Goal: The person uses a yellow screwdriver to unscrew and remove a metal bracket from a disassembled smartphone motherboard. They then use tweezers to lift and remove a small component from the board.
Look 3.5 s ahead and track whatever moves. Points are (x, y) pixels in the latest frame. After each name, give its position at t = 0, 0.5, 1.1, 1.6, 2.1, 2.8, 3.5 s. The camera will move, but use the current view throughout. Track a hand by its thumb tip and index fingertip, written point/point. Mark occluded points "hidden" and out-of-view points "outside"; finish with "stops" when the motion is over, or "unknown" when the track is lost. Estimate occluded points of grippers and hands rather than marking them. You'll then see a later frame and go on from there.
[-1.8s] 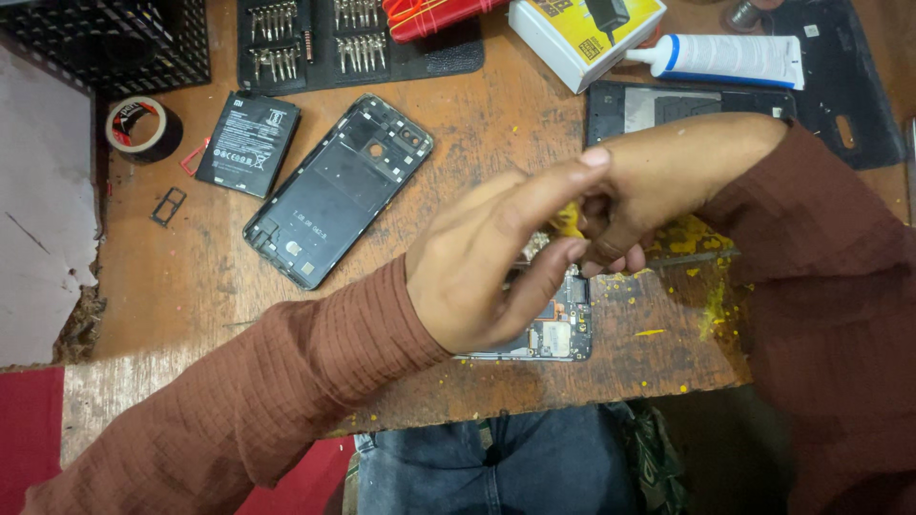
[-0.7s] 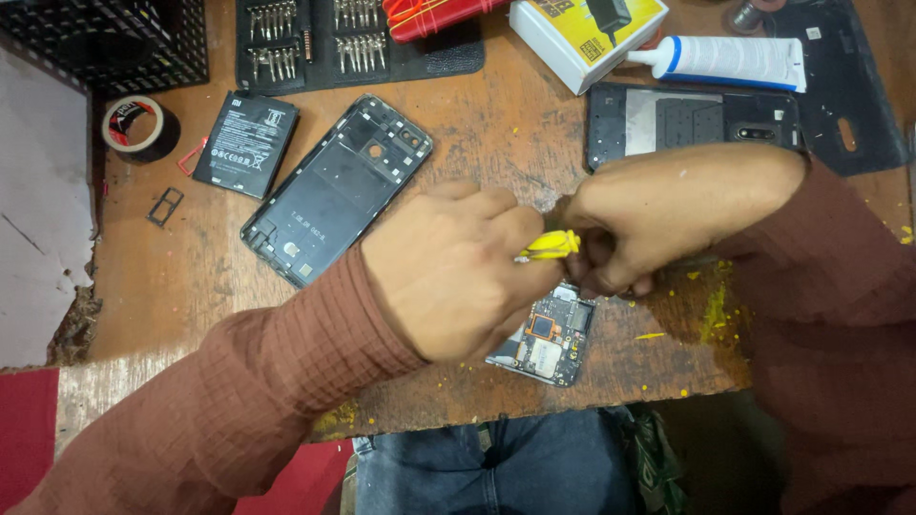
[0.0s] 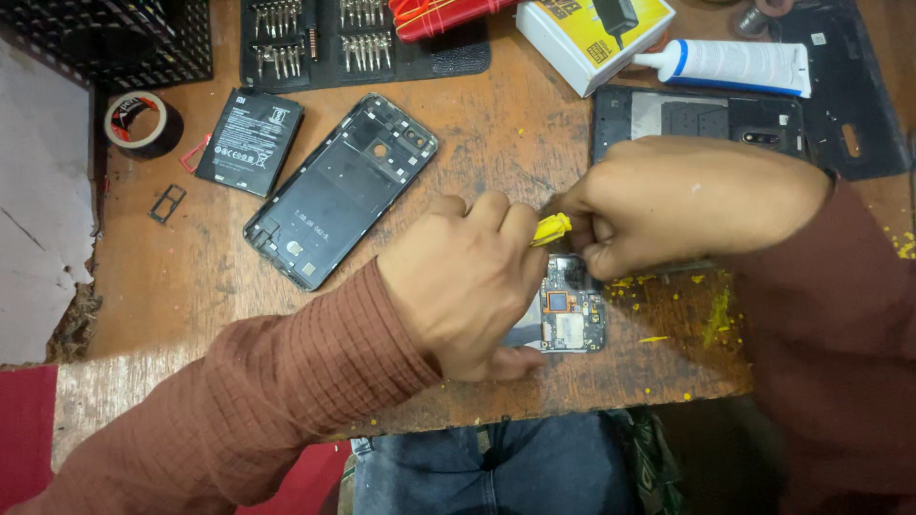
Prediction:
yellow screwdriver: (535, 233) (529, 232) (494, 201) (502, 209) (495, 201) (491, 200) (485, 160)
left hand: (524, 363)/(495, 266) (533, 364)/(505, 260) (508, 336)/(482, 247) (511, 289)/(506, 244) (508, 286)/(497, 249) (505, 284)/(496, 250) (514, 207)/(538, 185)
right hand: (598, 266)/(590, 242) (595, 261)/(589, 241) (566, 300)/(535, 302) (562, 260)/(538, 246) (562, 264)/(546, 251) (563, 266)/(555, 254) (566, 279)/(555, 235)

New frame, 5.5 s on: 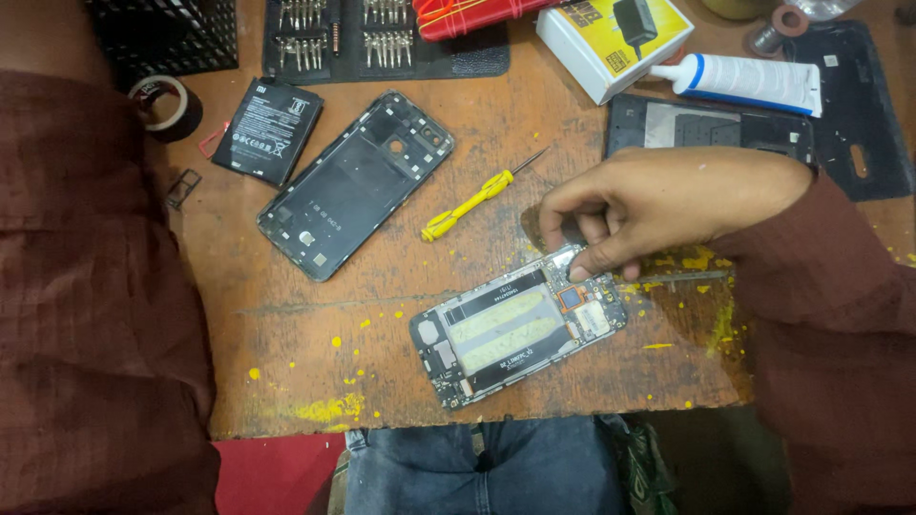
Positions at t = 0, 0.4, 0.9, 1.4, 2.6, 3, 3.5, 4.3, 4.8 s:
metal tweezers: hidden (357, 15) (483, 215) (529, 212) (502, 263) (504, 267) (508, 264) (483, 272) (481, 276)
right hand: (568, 279)/(552, 258) (577, 285)/(536, 263) (551, 290)/(589, 259) (558, 282)/(624, 262) (551, 282)/(616, 258) (550, 285)/(618, 260) (548, 285)/(620, 258) (560, 280)/(623, 259) (556, 285)/(622, 258)

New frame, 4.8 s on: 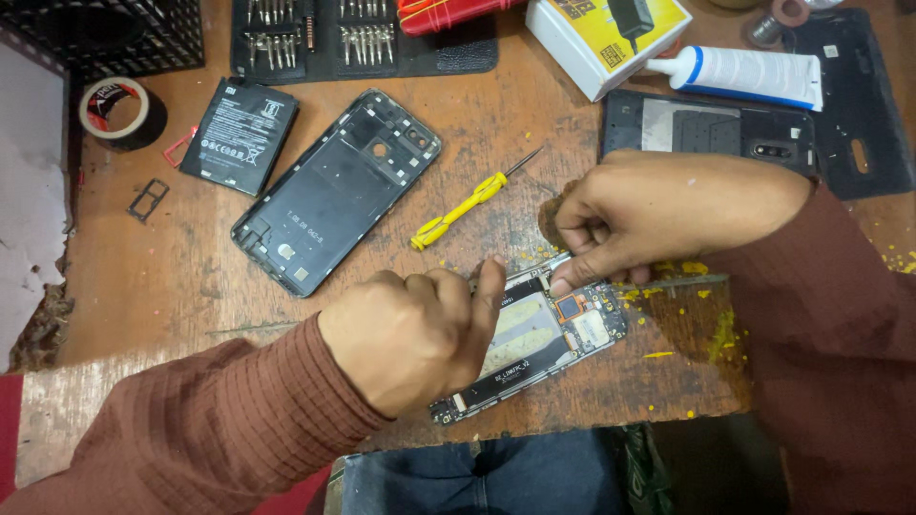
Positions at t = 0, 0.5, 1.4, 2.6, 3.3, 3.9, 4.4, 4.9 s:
opened smartphone with exposed motherboard: (521, 335) (520, 336) (517, 339) (512, 337) (515, 341) (518, 339) (517, 341) (505, 325)
metal tweezers: (474, 288) (472, 287) (479, 303) (463, 274) (399, 330) (407, 325) (442, 342) (524, 471)
left hand: (448, 322)/(485, 254) (446, 321)/(486, 252) (466, 329)/(507, 274) (462, 233)/(477, 199) (471, 279)/(464, 260) (462, 277)/(479, 252) (476, 294)/(451, 309) (544, 465)/(520, 460)
right hand: (552, 292)/(619, 264) (550, 295)/(616, 266) (559, 290)/(607, 267) (548, 278)/(603, 269) (544, 282)/(595, 272) (568, 270)/(563, 254) (575, 306)/(567, 262) (579, 314)/(597, 277)

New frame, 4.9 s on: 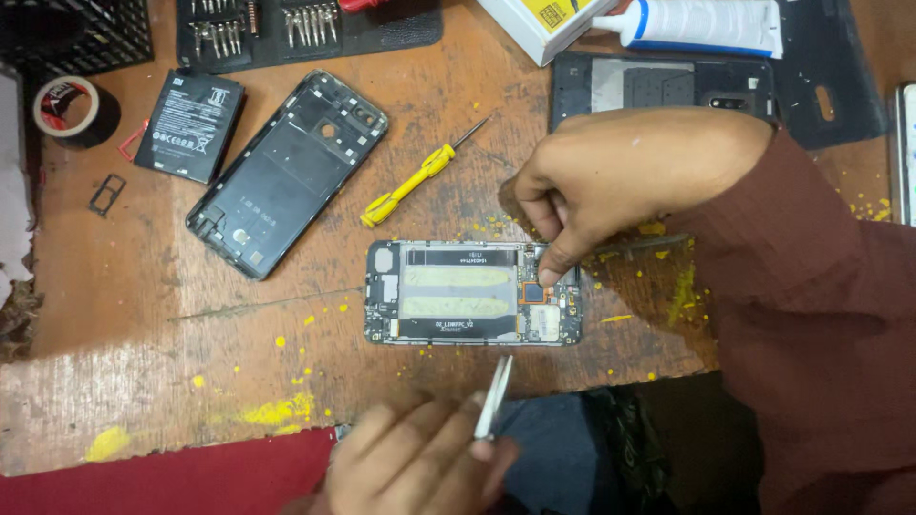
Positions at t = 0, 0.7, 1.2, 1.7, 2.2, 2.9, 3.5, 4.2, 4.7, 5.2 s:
metal tweezers: (484, 432) (542, 439) (543, 438) (553, 434) (556, 431) (553, 433) (554, 434) (554, 432) (551, 432) (539, 440)
left hand: (507, 426)/(477, 421) (540, 405)/(537, 408) (550, 406)/(544, 407) (553, 412)/(553, 405) (554, 410)/(552, 399) (552, 415)/(552, 404) (557, 411)/(553, 404) (554, 417)/(555, 409) (552, 419)/(552, 405) (537, 429)/(532, 429)

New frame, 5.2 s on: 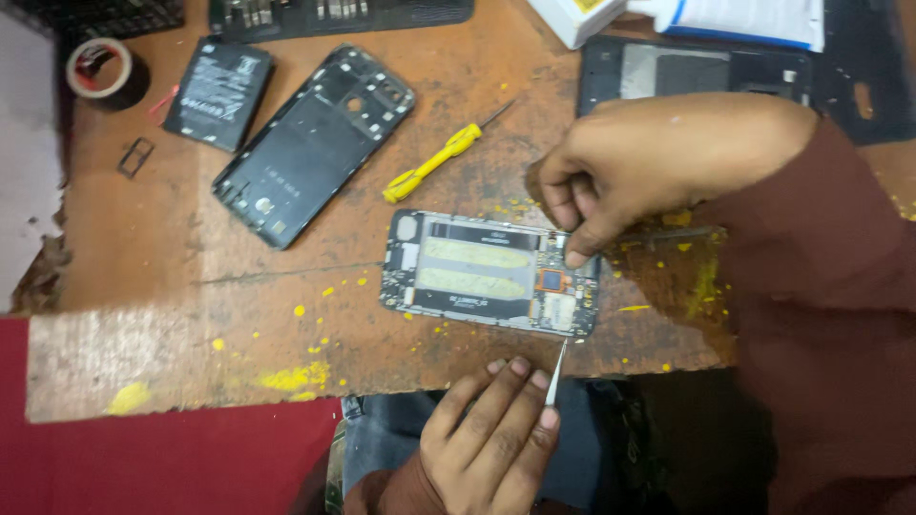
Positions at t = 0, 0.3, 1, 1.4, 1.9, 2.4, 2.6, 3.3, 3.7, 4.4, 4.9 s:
metal tweezers: (545, 423) (467, 431) (348, 434) (348, 429) (309, 432) (312, 423) (314, 425) (327, 431) (351, 421) (357, 415) (346, 412)
left hand: (543, 412)/(538, 411) (474, 398)/(464, 410) (367, 377)/(342, 388) (370, 375)/(347, 380) (344, 397)/(330, 377) (353, 378)/(328, 368) (354, 385)/(329, 377) (349, 395)/(342, 369) (361, 389)/(356, 347) (360, 376)/(357, 349) (358, 363)/(342, 350)
right hand: (573, 263)/(583, 236) (575, 264)/(582, 234) (581, 261)/(588, 236) (586, 253)/(586, 232) (582, 252)/(581, 226) (576, 239)/(580, 223) (575, 238)/(581, 221) (572, 240)/(577, 221) (573, 240)/(521, 200) (571, 243)/(531, 210) (572, 243)/(533, 212)

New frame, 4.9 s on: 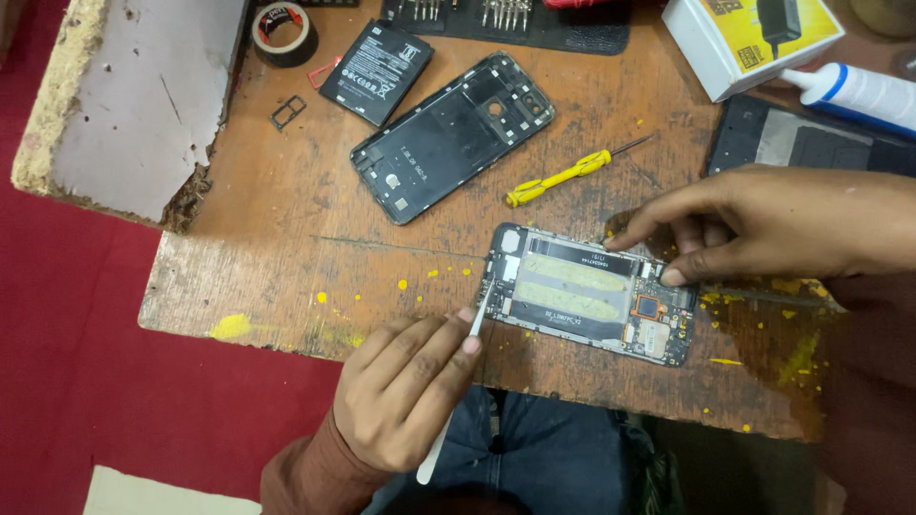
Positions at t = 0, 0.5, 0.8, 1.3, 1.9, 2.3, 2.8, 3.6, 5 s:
metal tweezers: (458, 383) (453, 385) (452, 385) (445, 383) (429, 402) (444, 421) (436, 415) (418, 412) outside
left hand: (472, 342)/(469, 325) (476, 338)/(471, 326) (475, 339)/(469, 330) (469, 339)/(461, 338) (458, 358)/(453, 357) (478, 393)/(466, 389) (470, 383)/(466, 378) (457, 382)/(450, 373) outside
right hand: (674, 283)/(633, 245) (676, 284)/(634, 245) (677, 280)/(634, 243) (673, 281)/(632, 244) (678, 278)/(633, 244) (676, 278)/(631, 244) (675, 279)/(631, 245) (531, 360)/(484, 289) (534, 367)/(483, 294)

